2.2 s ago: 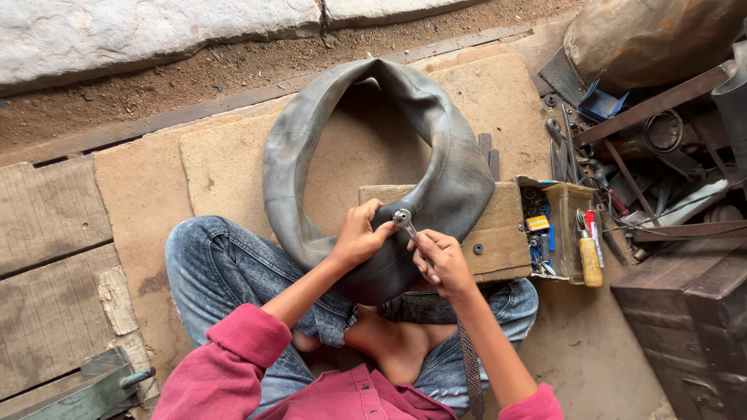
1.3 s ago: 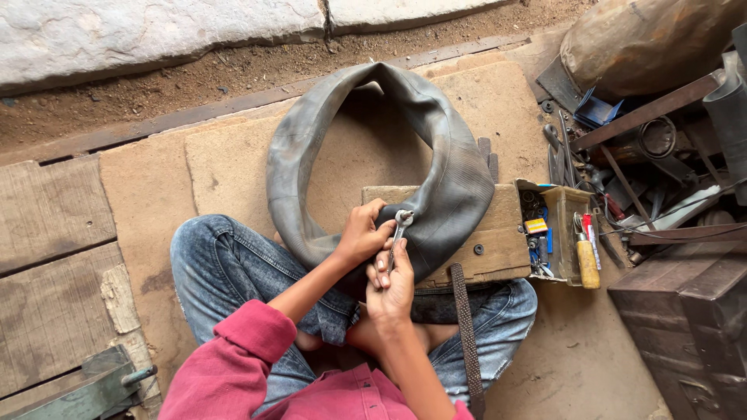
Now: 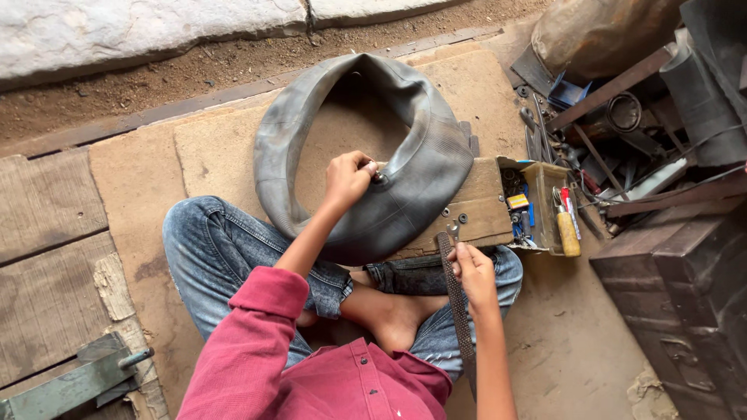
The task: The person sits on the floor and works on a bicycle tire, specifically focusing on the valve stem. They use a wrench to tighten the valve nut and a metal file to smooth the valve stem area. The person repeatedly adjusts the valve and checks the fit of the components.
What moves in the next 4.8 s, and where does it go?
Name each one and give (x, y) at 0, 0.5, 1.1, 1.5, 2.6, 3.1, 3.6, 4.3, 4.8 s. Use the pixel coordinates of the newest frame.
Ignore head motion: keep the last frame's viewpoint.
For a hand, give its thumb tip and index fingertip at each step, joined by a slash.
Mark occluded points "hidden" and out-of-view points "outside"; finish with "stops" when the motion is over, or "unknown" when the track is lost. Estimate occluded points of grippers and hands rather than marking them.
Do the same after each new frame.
grey rubber inner tube: (423, 157) (422, 157) (422, 156) (421, 160) (428, 163) (429, 153) (438, 176) (429, 166) (423, 155)
silver open-ended wrench: (459, 251) (449, 261) (470, 260) (490, 208) stops
long metal file: (458, 306) (458, 306) (458, 306) (458, 306) (465, 333) (448, 347) (412, 259) (398, 212) (399, 185)
left hand: (373, 164)/(370, 163) (371, 155)/(373, 161) (369, 153)/(366, 157) (388, 181)/(374, 170) (395, 180)/(379, 166) (356, 160)/(361, 156) (386, 187)/(384, 177) (386, 188)/(378, 182) (375, 178)/(372, 178)
right hand: (460, 247)/(450, 259) (443, 266)/(435, 268) (464, 268)/(470, 255) (486, 213)/(493, 206) (460, 330)/(476, 312) (444, 345)/(432, 340) (407, 296)/(427, 260) (404, 249)/(416, 223) (407, 223)/(416, 203)

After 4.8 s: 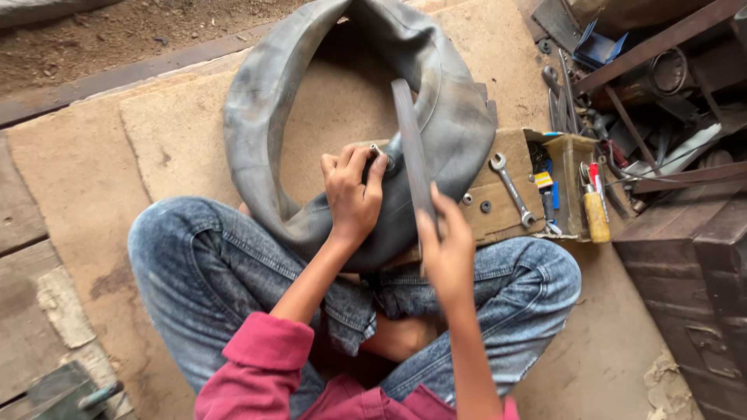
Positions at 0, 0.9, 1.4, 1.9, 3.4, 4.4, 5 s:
long metal file: (417, 169) (408, 184) (406, 190) (415, 240) (383, 387) stops
left hand: (382, 157)/(378, 157) (387, 158)/(380, 154) (385, 157)/(375, 159) (383, 157)/(374, 161) (388, 189)/(385, 159) (397, 172)/(396, 166) (386, 173)/(375, 157)
right hand: (421, 212)/(431, 187) (416, 232)/(427, 204) (411, 239)/(422, 212) (421, 294)/(431, 264) (422, 280)/(422, 274) (505, 227)/(522, 211) (515, 208)/(529, 201)

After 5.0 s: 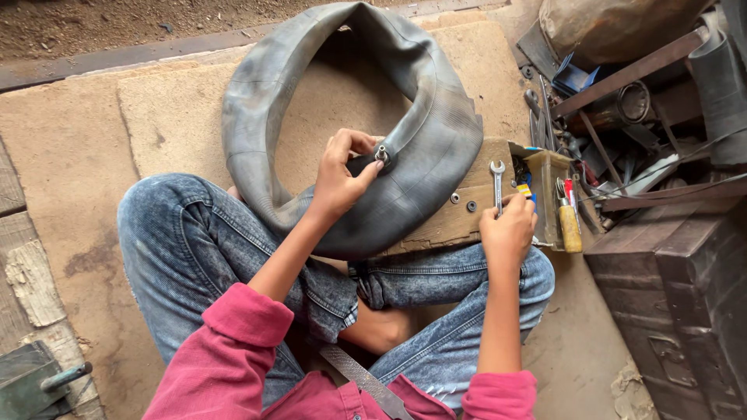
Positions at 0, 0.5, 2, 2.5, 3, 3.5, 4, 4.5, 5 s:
grey rubber inner tube: (430, 133) (433, 137) (437, 137) (436, 139) (440, 145) stops

